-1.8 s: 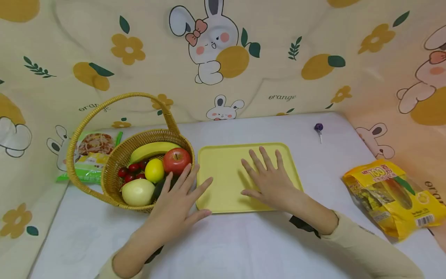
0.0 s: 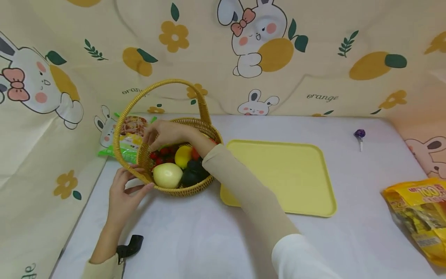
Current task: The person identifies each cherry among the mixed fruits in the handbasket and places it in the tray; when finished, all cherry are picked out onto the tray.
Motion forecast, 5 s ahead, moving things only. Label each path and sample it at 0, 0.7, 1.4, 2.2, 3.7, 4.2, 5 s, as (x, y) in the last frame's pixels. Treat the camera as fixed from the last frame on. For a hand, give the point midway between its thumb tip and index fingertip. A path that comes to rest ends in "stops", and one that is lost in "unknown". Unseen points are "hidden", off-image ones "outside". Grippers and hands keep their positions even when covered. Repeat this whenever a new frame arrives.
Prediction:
red cherry: (153, 156) hidden hidden (240, 138) hidden (240, 146) (240, 146)
right hand: (152, 147) (153, 151) (152, 150) (243, 138) (168, 148) (155, 156) (163, 160)

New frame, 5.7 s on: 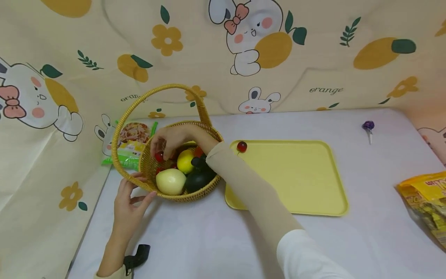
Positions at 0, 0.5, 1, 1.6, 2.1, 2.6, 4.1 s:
red cherry: (160, 157) (228, 134) (265, 148) (263, 149) stops
right hand: (163, 158) (229, 136) (267, 151) (265, 152) (263, 151) (255, 138) (149, 163)

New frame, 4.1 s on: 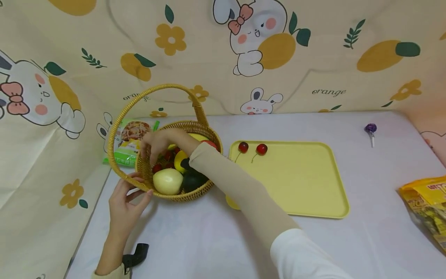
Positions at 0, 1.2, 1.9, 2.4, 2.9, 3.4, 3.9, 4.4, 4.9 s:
red cherry: (157, 167) hidden (157, 151) (261, 146) (279, 147) (277, 151) stops
right hand: (151, 162) (162, 170) (159, 155) (260, 148) (281, 149) (279, 152) (254, 133) (162, 148) (158, 151)

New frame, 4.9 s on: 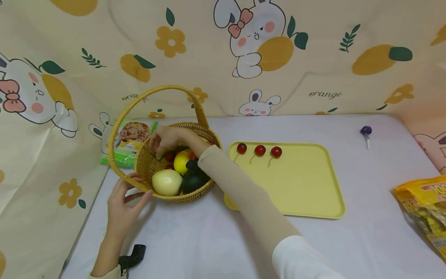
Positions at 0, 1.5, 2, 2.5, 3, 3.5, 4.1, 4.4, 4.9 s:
red cherry: (169, 157) (167, 149) (254, 143) (296, 150) stops
right hand: (157, 153) (169, 152) (253, 147) (295, 152) (294, 154) (295, 154) (296, 148) (282, 137) (193, 140)

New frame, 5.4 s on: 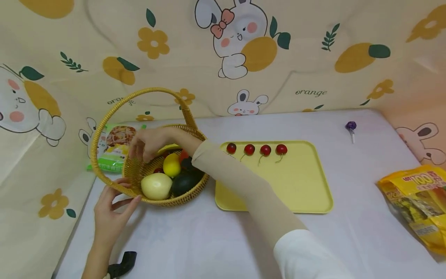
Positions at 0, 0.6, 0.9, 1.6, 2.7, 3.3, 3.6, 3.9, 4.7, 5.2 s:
red cherry: (158, 170) hidden hidden (151, 165) (235, 162) (233, 177) stops
right hand: (144, 160) (157, 170) (160, 172) (158, 170) (236, 167) (235, 181) (235, 180) (234, 180) (209, 153) (160, 152)

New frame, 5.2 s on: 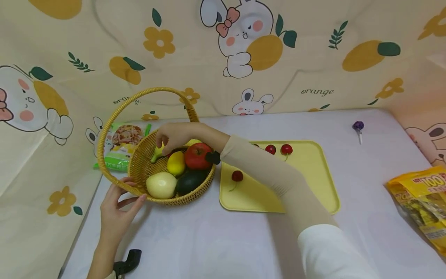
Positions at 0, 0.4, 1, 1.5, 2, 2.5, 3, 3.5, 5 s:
red cherry: hidden hidden hidden (153, 172) (154, 171) (151, 169) (157, 144) (227, 151) (255, 178)
right hand: (164, 151) (157, 150) (158, 163) (156, 171) (158, 174) (153, 172) (156, 148) (228, 155) (257, 175)

